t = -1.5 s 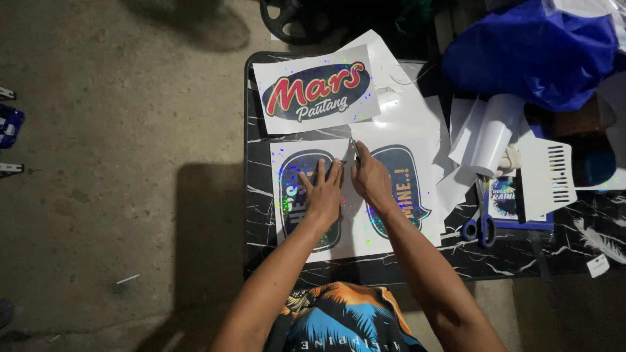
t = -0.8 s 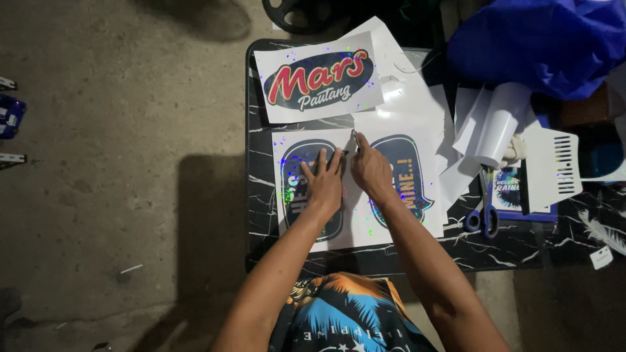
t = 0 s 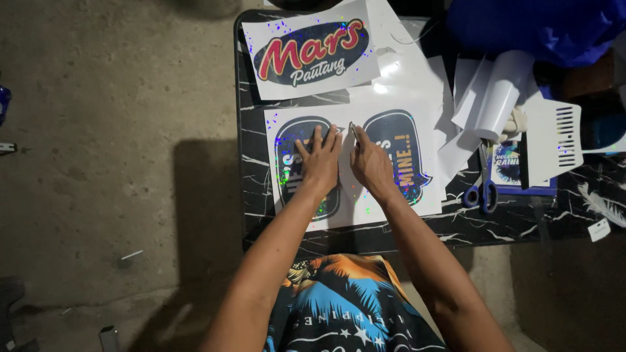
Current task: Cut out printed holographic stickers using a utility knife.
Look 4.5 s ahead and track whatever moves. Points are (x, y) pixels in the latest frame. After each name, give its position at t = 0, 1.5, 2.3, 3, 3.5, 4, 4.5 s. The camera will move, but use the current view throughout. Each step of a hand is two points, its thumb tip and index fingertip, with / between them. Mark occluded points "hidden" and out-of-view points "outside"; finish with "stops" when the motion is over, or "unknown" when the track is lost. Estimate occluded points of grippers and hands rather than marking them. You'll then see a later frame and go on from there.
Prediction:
utility knife: (355, 136) (361, 188) (364, 232) (377, 220) (353, 118) stops
left hand: (331, 170)/(339, 133) (335, 184)/(336, 129) stops
right hand: (356, 147)/(358, 126) (361, 205)/(364, 178) (365, 247)/(370, 221) (374, 233)/(381, 208) (354, 131)/(358, 109) stops

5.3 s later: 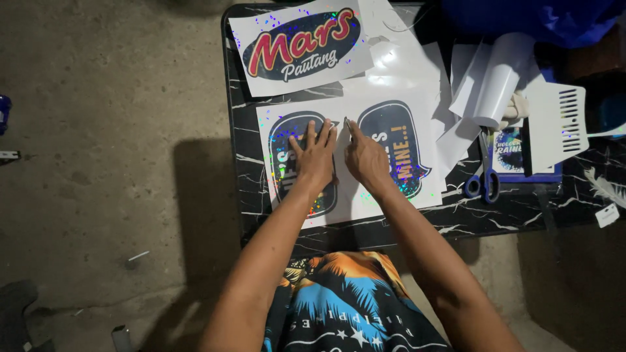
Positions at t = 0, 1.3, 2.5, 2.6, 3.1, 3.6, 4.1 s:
utility knife: (349, 131) (361, 215) (450, 197) (460, 196) (497, 229) (583, 221) (572, 189)
SHE'S MINE sticker sheet: (391, 151) (391, 151) (389, 151) (391, 151) (428, 173) (563, 139) (561, 120)
left hand: (327, 164)/(334, 128) (332, 182)/(332, 126) (327, 184)/(328, 128) (327, 184)/(327, 128) (328, 186)/(326, 129) (325, 190)/(322, 134) (280, 207)/(255, 193)
right hand: (352, 146)/(352, 122) (363, 234)/(367, 204) (434, 200)/(443, 201) (438, 200)/(443, 200) (489, 221)/(485, 218) (583, 205)/(588, 202) (557, 186)/(566, 185)

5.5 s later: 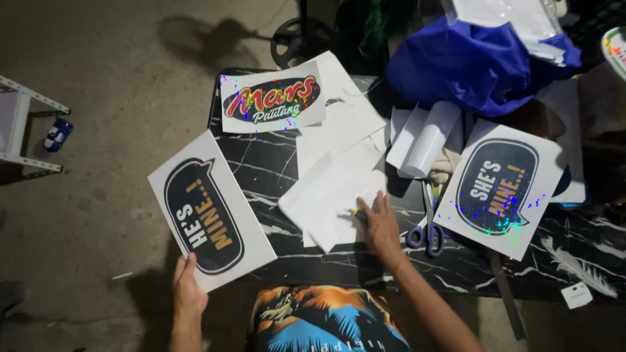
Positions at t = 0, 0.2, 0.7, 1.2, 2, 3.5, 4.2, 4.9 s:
utility knife: (360, 216) (345, 227) (378, 218) (335, 239) (369, 229) (481, 226) (364, 216) (357, 218)
HE'S MINE sticker sheet: (207, 213) (214, 213) (278, 207) (306, 213) (320, 212) (428, 186) (314, 201) (306, 202)
small white backing sheet: (330, 202) (313, 217) (339, 217) (339, 217) (339, 217) (303, 210) (361, 192) (265, 193)
large white backing sheet: (340, 135) (319, 146) (302, 141) stops
left hand: (191, 256)/(195, 247) (194, 253)/(199, 245) (244, 230)/(247, 227) (281, 239)/(263, 214) (293, 231)/(284, 220) (300, 260)/(301, 241) (291, 199)/(302, 201) (267, 192)/(261, 178)
right hand: (363, 221)/(359, 197) (348, 234)/(343, 210) (372, 228)/(371, 206) (335, 246)/(334, 224) (358, 234)/(370, 227) (467, 226)/(468, 208) (352, 217)/(347, 211) (345, 221)/(343, 215)

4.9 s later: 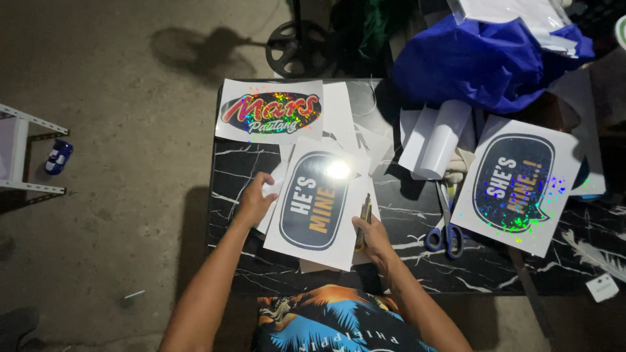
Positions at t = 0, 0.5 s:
utility knife: (365, 216) (378, 217)
left hand: (277, 195)/(270, 181) (277, 210)/(279, 198)
right hand: (354, 219)/(351, 214) (365, 219)/(368, 214)

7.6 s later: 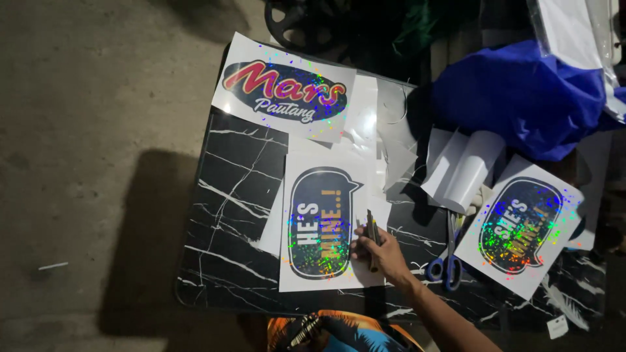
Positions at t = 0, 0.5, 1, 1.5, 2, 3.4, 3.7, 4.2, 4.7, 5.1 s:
utility knife: (373, 236) (372, 231) (369, 227) (369, 224) (366, 229) (361, 224) (356, 217) (345, 209) stops
right hand: (362, 239)/(356, 233) (363, 235)/(358, 230) (361, 229)/(356, 224) (361, 228)/(355, 223) (357, 231)/(352, 227) (356, 235)/(363, 212) (354, 230)/(360, 201) (346, 223)/(350, 196) stops

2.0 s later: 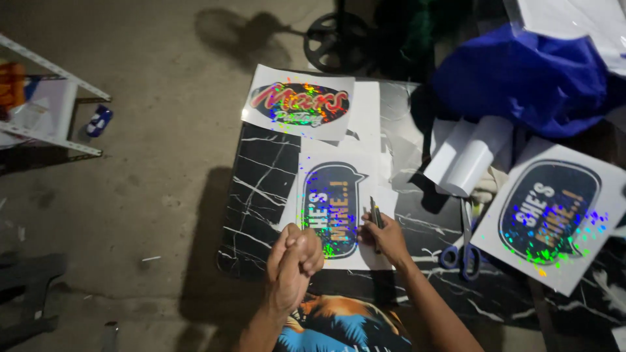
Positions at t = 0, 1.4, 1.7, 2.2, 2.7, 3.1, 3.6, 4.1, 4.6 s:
utility knife: (377, 220) (365, 213) (358, 205) (348, 197) (345, 195) stops
HE'S MINE sticker sheet: (333, 210) (325, 213) (324, 213) (318, 208) stops
left hand: (300, 236)/(294, 249) (334, 239)/(335, 195) (331, 240)/(335, 195) (328, 238)/(336, 194) stops
right hand: (367, 222)/(364, 218) (359, 223)/(368, 202) (355, 217)/(361, 190) (349, 210)/(352, 185) (346, 208)/(350, 183) (346, 208)/(350, 183) (346, 208)/(349, 183) (348, 206)/(347, 183) (349, 203)/(347, 182)

